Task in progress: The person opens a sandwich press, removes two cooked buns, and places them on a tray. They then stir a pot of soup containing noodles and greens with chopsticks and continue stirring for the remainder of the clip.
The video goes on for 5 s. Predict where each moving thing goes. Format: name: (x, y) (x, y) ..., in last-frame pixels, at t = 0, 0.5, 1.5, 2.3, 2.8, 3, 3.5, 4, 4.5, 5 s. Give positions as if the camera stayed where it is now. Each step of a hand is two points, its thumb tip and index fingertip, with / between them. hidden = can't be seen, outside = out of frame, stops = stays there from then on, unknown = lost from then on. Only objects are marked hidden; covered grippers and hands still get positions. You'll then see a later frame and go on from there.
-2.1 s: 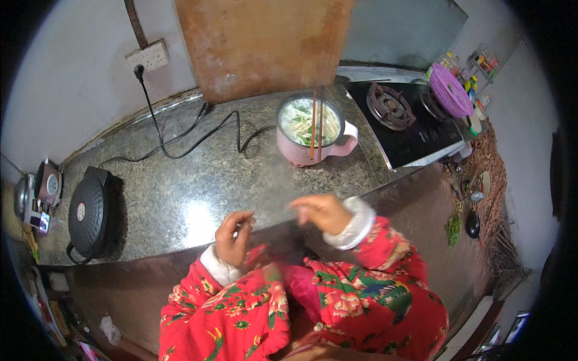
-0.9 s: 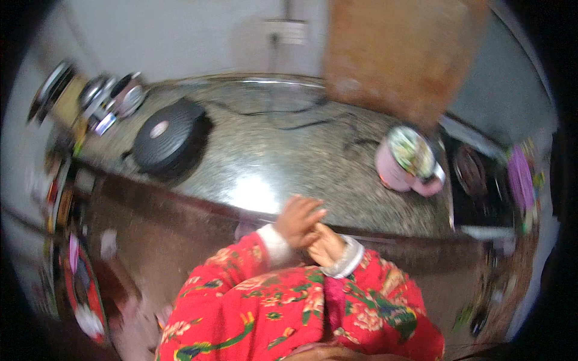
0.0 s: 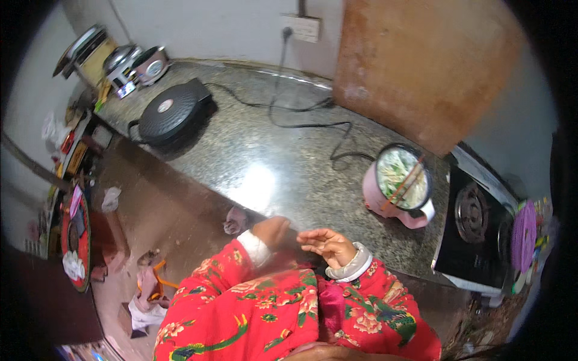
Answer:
left hand: (285, 224)/(285, 222) (320, 239)/(320, 233) (307, 244)/(304, 233) (221, 274)/(224, 268) (238, 281)/(242, 277) (257, 284)/(260, 279) (285, 285)/(280, 280) (284, 285)/(282, 279) (299, 288)/(297, 279) (294, 271)/(296, 262)
right hand: (316, 248)/(305, 234) (360, 257)/(365, 264) (382, 238)/(389, 245) (249, 293)/(258, 299) (296, 294)/(301, 296) (324, 286)/(328, 284) (358, 276)/(361, 271) (370, 264)/(373, 259) (383, 265)/(386, 262) (397, 254)/(405, 244)

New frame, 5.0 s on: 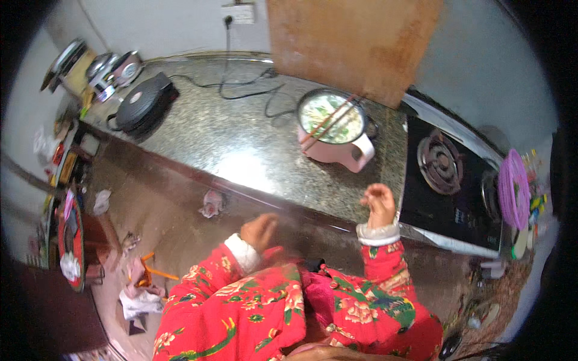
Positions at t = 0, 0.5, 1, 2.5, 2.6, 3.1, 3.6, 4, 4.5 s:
pair of brown wooden chopsticks: (331, 124) (331, 124) (345, 115) (278, 67) (274, 66) (280, 61) (311, 82) (330, 94) (357, 118)
left hand: (275, 224)/(276, 216) (292, 164)/(295, 148) (311, 152)/(336, 134) (290, 86)/(290, 86) (286, 83)/(284, 84) (292, 71)/(292, 69) (311, 94)/(305, 84) (323, 108)/(319, 89) (271, 131)/(275, 108)
right hand: (369, 196)/(374, 186) (366, 172)/(381, 149) (355, 165)/(368, 151) (354, 169)/(360, 158) (353, 168)/(360, 158) (351, 166)/(363, 156) (354, 146)/(360, 116) (315, 91)/(314, 95) (341, 109)/(346, 126)

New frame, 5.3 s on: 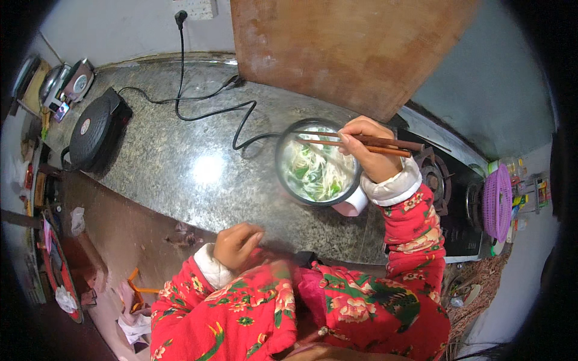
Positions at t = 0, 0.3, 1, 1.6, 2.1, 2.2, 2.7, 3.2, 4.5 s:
pair of brown wooden chopsticks: (359, 143) (357, 144) (401, 143) (382, 143) (391, 166) (398, 168) (411, 154) (363, 140) (399, 156)
left hand: (259, 237)/(260, 232) (261, 238)/(261, 234) (269, 237)/(270, 232) (269, 238)/(270, 234) (270, 237)/(271, 234) (270, 237)/(271, 234) (271, 238)/(271, 234) (269, 241)/(269, 236) (272, 236)/(273, 232)
right hand: (345, 139)/(344, 138) (341, 139)/(339, 141) (409, 128)/(397, 134) (396, 130)/(380, 136) (409, 148)/(395, 160) (420, 151)/(405, 160) (429, 147)/(421, 144) (360, 131)/(354, 132) (422, 139)/(411, 145)

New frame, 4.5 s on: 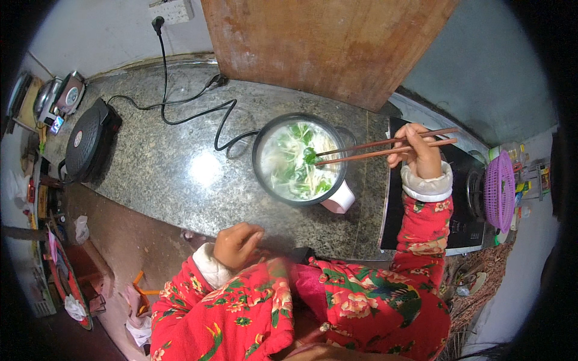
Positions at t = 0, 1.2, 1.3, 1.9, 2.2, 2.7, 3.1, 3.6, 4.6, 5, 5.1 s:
pair of brown wooden chopsticks: (387, 147) (378, 138) (385, 142) (343, 142) (364, 130) (380, 140) (391, 187) (403, 236) (383, 211) stops
cooked leafy green: hidden hidden hidden hidden (287, 134) (305, 132) (304, 183) (316, 246) (315, 242) (318, 243) (316, 247)
left hand: (258, 236)/(260, 231) (258, 236)/(259, 231) (258, 237)/(259, 232) (257, 238)/(259, 233) (257, 238)/(258, 233) (257, 238)/(257, 234) (233, 271)/(229, 270) (235, 283)/(231, 283) stops
right hand: (410, 127)/(399, 135) (397, 123)/(385, 128) (409, 125)/(395, 131) (345, 127)/(338, 137) (397, 113)/(382, 120) (421, 130)/(409, 136) (432, 180)/(427, 181) (459, 211)/(446, 200) (441, 180)/(430, 184) (444, 173)/(429, 180) (442, 174)/(429, 181)

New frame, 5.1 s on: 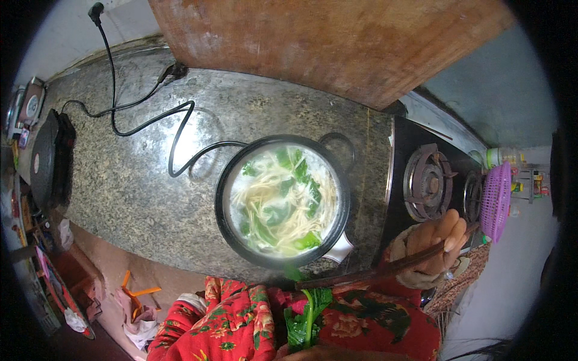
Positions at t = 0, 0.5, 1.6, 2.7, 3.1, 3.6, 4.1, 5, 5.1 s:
pair of brown wooden chopsticks: (387, 269) (412, 284) (434, 275) (367, 228) (341, 230) (336, 236) (330, 232) (384, 267) (377, 294)
left hand: (216, 297)/(214, 295) (215, 289)/(214, 287) (215, 316)/(215, 310) (248, 247)/(237, 218) (262, 223)/(239, 198) (266, 221)/(241, 196) (270, 223)/(242, 198) (243, 252)/(241, 232) (237, 271)/(236, 249)
right hand: (463, 239)/(447, 246) (455, 238)/(441, 251) (479, 292)/(458, 295) (344, 225)/(349, 202) (325, 228)/(331, 201) (321, 230)/(335, 204) (326, 225)/(335, 199) (360, 244)/(360, 233) (348, 258)/(347, 249)

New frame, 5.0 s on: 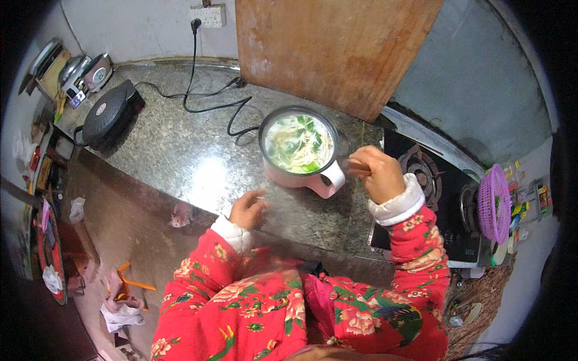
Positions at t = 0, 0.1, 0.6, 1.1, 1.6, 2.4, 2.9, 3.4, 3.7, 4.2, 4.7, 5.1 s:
pair of brown wooden chopsticks: (363, 166) (360, 176) (307, 151) (298, 145) (293, 150) stops
left hand: (262, 200)/(263, 188) (257, 197)/(260, 184) (277, 193)/(279, 179) (282, 174)/(284, 173) (224, 193)/(232, 185) (216, 243)/(222, 225) (233, 258)/(237, 242) (232, 259)/(238, 243) (236, 255)/(238, 231) (244, 241)/(237, 237) (242, 232)/(237, 231) (218, 201)/(219, 193)
right hand: (350, 174)/(349, 165) (341, 178)/(339, 166) (288, 180)/(281, 162) (297, 246)/(285, 231) outside (188, 236)/(184, 223) (201, 235)/(196, 227) (207, 248)/(198, 236) (217, 245)/(213, 246) (236, 244)/(231, 248) (244, 243)/(232, 239) (347, 197)/(339, 189)

